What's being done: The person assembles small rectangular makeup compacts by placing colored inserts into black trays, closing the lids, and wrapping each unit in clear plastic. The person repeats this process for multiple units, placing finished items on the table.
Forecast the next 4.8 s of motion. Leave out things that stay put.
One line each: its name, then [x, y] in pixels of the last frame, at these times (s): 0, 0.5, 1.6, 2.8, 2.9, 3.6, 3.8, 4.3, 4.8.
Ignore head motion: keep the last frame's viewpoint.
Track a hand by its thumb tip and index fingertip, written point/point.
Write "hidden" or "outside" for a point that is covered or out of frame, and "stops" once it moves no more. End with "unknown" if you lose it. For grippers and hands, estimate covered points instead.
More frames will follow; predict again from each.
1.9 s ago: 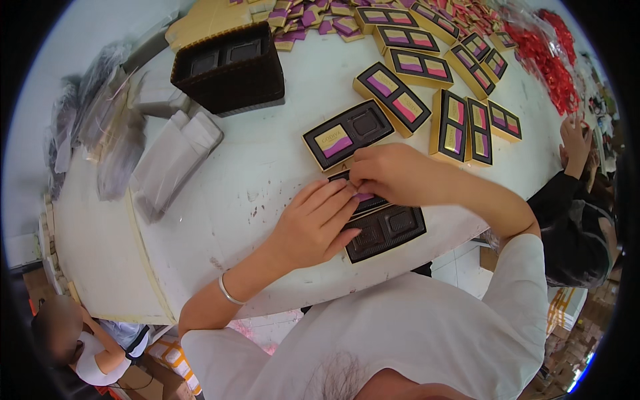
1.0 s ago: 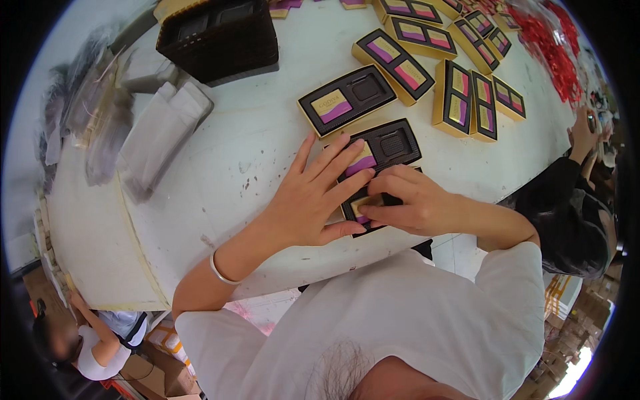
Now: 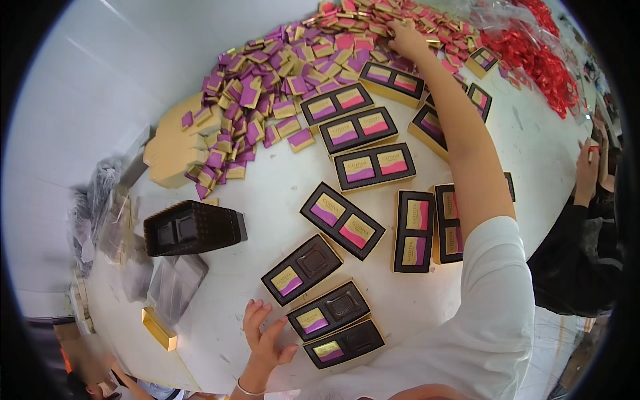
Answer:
bunch of pink and gold squares: [392, 34] [362, 40] [287, 271] [247, 274] [250, 279] [285, 308] [291, 320] [295, 327] [298, 333]
pink and gold square: hidden hidden [303, 249] [311, 263] stops
pink and gold square: hidden hidden hidden hidden hidden [324, 292] [328, 317] [347, 287] [344, 295]
left hand: [298, 344]/[283, 319] [274, 330]/[268, 298] [300, 255]/[306, 249] [219, 250]/[255, 217] [200, 247]/[258, 219] [308, 296]/[306, 288] [316, 314]/[322, 302] [325, 321]/[321, 304] [299, 312]/[321, 296]
right hand: [390, 42]/[389, 24] [363, 38]/[356, 20] [322, 265]/[308, 250] [302, 262]/[293, 245] [296, 267]/[287, 246] [347, 299]/[316, 296] [343, 329]/[325, 325] [354, 291]/[348, 291] [330, 345]/[315, 340]

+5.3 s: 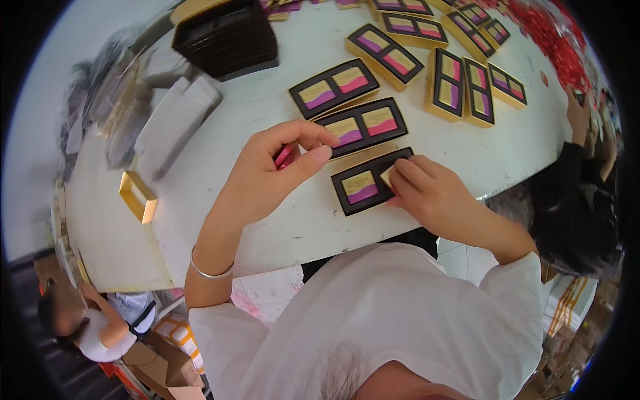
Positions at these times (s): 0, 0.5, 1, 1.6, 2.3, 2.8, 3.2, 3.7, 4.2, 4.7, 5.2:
gold box with black tray: [361, 127] [361, 127] [361, 127] [363, 119] hidden hidden [442, 64] stops
gold box with black tray: [376, 181] [378, 180] [434, 157] [369, 168] [436, 96] stops
gold box base: [138, 197] [136, 196] [174, 223] [275, 177] [340, 128] [340, 135] [333, 149] [338, 154] [336, 157] [325, 158] [337, 162]
black plastic tray: hidden hidden hidden hidden hidden outside [367, 158] [339, 151] [337, 154] [324, 157] [337, 160]
purple and gold square: [360, 187] [360, 187] [423, 158] [346, 169] [426, 87] stops
bunch of pink and gold squares: [285, 155] [141, 226] [189, 237] hidden hidden hidden [295, 174] [289, 177] [282, 175] [270, 176] [282, 186]
pink and gold square: [390, 176] [395, 174] [454, 156] hidden hidden hidden [455, 103] stops
left hand: [325, 156]/[329, 146] [155, 211]/[138, 202] [199, 234]/[191, 232] [279, 223]/[280, 200] [353, 173]/[334, 129] [335, 184]/[307, 135] [311, 181]/[300, 134] [310, 187]/[301, 139] [306, 188]/[303, 139] [297, 190]/[294, 136] [305, 196]/[310, 141]
right hand: [401, 197]/[401, 187] [407, 181]/[407, 172] [458, 184]/[459, 159] [342, 194]/[309, 149] [336, 36]/[315, 5] outside [372, 113]/[378, 117] [392, 144]/[366, 124] [395, 153]/[379, 143] [379, 154]/[377, 147] [392, 180]/[383, 161]

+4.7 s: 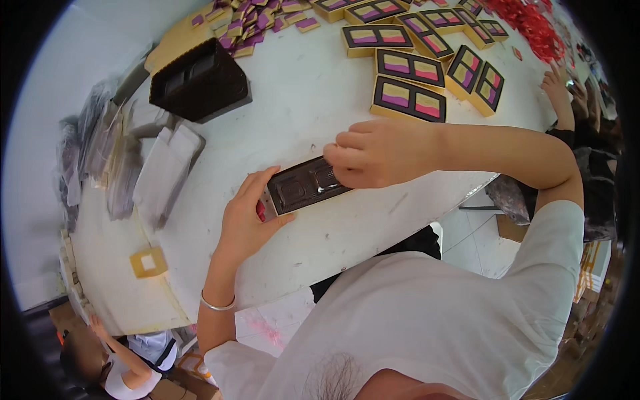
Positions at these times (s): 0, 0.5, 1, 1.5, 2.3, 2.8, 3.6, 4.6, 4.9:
gold box base: [309, 186] [321, 187] [314, 189] [314, 189] [314, 189] [318, 184] [331, 172] stops
black plastic tray: [309, 184] [322, 185] [318, 185] [318, 185] [318, 185] [319, 181] [331, 170] stops
bunch of pink and gold squares: [262, 210] [275, 217] [266, 191] [283, 188] [299, 186] [288, 199] hidden [295, 197] [297, 199]
pink and gold square: hidden hidden hidden [316, 200] [326, 176] [337, 173] [343, 159] stops
purple and gold square: hidden hidden hidden hidden hidden hidden [297, 18] [310, 163] [270, 159]
left hand: [290, 218]/[278, 169] [299, 223]/[293, 171] [231, 151]/[275, 134] [317, 185]/[306, 148] [328, 185]/[325, 180] [316, 215]/[299, 173] [332, 206]/[302, 159] [329, 200]/[292, 159] [278, 156]/[291, 168]
right hand: [360, 172]/[357, 166] [378, 194]/[366, 177] [343, 200]/[326, 168] [337, 205]/[325, 186] [340, 194]/[320, 152] [356, 184]/[338, 178] [312, 25]/[306, 22] [342, 159]/[321, 143] [310, 156]/[284, 129]

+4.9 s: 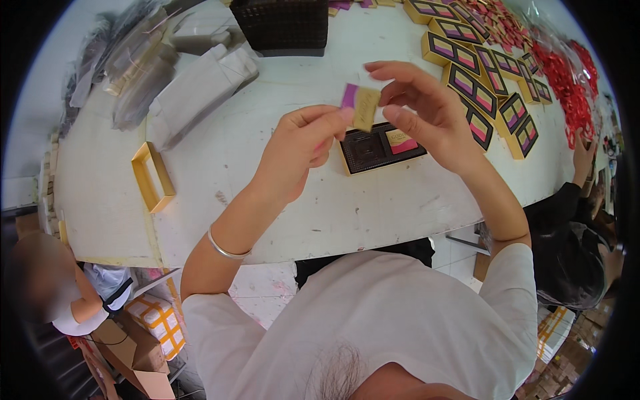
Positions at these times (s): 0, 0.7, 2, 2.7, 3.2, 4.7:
gold box base: [383, 148] [377, 150] [389, 86] [398, 86] stops
black plastic tray: [383, 146] [377, 148] [390, 81] [400, 82] stops
gold box base: [152, 177] [152, 177] [172, 223] [358, 162] [379, 158] [387, 151]
black plastic tray: hidden hidden hidden [329, 19] [379, 156] [387, 149]
purple and gold square: [360, 107] [370, 155] [384, 82] stops
left hand: [349, 112]/[353, 129] [354, 181]/[346, 128] [200, 243]/[188, 253] [320, 194]/[318, 148] [343, 180]/[347, 136] [340, 168]/[333, 108]
right hand: [385, 124]/[372, 88] [389, 170]/[372, 155] [375, 75]/[378, 44] [379, 9]/[375, 8] [391, 139]/[403, 115] [422, 176]/[419, 133]

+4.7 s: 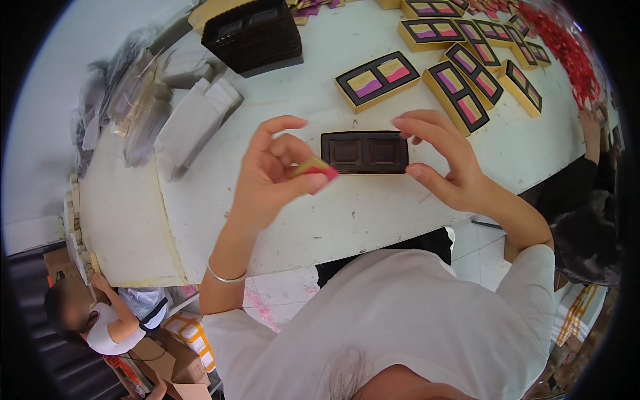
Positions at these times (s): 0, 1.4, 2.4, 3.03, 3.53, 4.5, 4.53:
gold box base: [364, 154] [371, 160] [382, 157] [371, 157] [370, 157] [424, 55] [424, 55]
black plastic tray: [364, 152] [371, 158] [381, 154] [369, 155] [370, 155] [424, 51] [425, 51]
gold box base: hidden [191, 226] [191, 226] [191, 226] [191, 226] [277, 194] [296, 181]
pink and gold square: [316, 170] [388, 154] [447, 60] stops
purple and gold square: hidden hidden [335, 7] [353, 169] [354, 161] [409, 50] [409, 48]
left hand: [322, 179]/[306, 122] [366, 186]/[368, 149] [372, 189]/[381, 151] [361, 187]/[344, 124] [361, 185]/[348, 129] [294, 217]/[265, 173] [310, 209]/[282, 161]
right hand: [406, 173]/[394, 129] [397, 165]/[387, 156] [342, 1]/[336, 2] [357, 175]/[352, 166] [361, 165]/[355, 152] [402, 38]/[407, 16] [391, 31]/[393, 10]

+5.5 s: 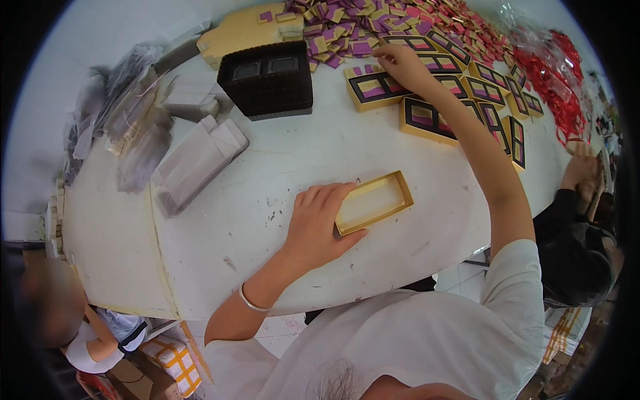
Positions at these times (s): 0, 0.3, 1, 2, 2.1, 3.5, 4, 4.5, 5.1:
gold box base: [373, 203] [373, 209] [373, 209] [365, 218] [365, 220] [367, 205] [358, 209] stops
black plastic tray: hidden [263, 66] [320, 117] [365, 216] [365, 218] [367, 203] [358, 207] stops
purple and gold square: hidden hidden hidden hidden hidden [353, 47] [353, 191] [347, 211] [335, 217]
left hand: [362, 233]/[353, 185] [289, 150]/[256, 110] [311, 194]/[263, 140] [345, 244]/[360, 192] [344, 245]/[360, 193] [345, 240]/[339, 187] [337, 194]/[337, 165] [345, 230]/[333, 191] [332, 245]/[330, 227]
right hand: [377, 56]/[372, 50] [316, 65]/[310, 50] [389, 110]/[373, 101] [408, 221]/[387, 214] [411, 219]/[387, 214] [355, 58]/[349, 49] [373, 193]/[351, 198] [367, 220]/[353, 205] [409, 65]/[408, 61]

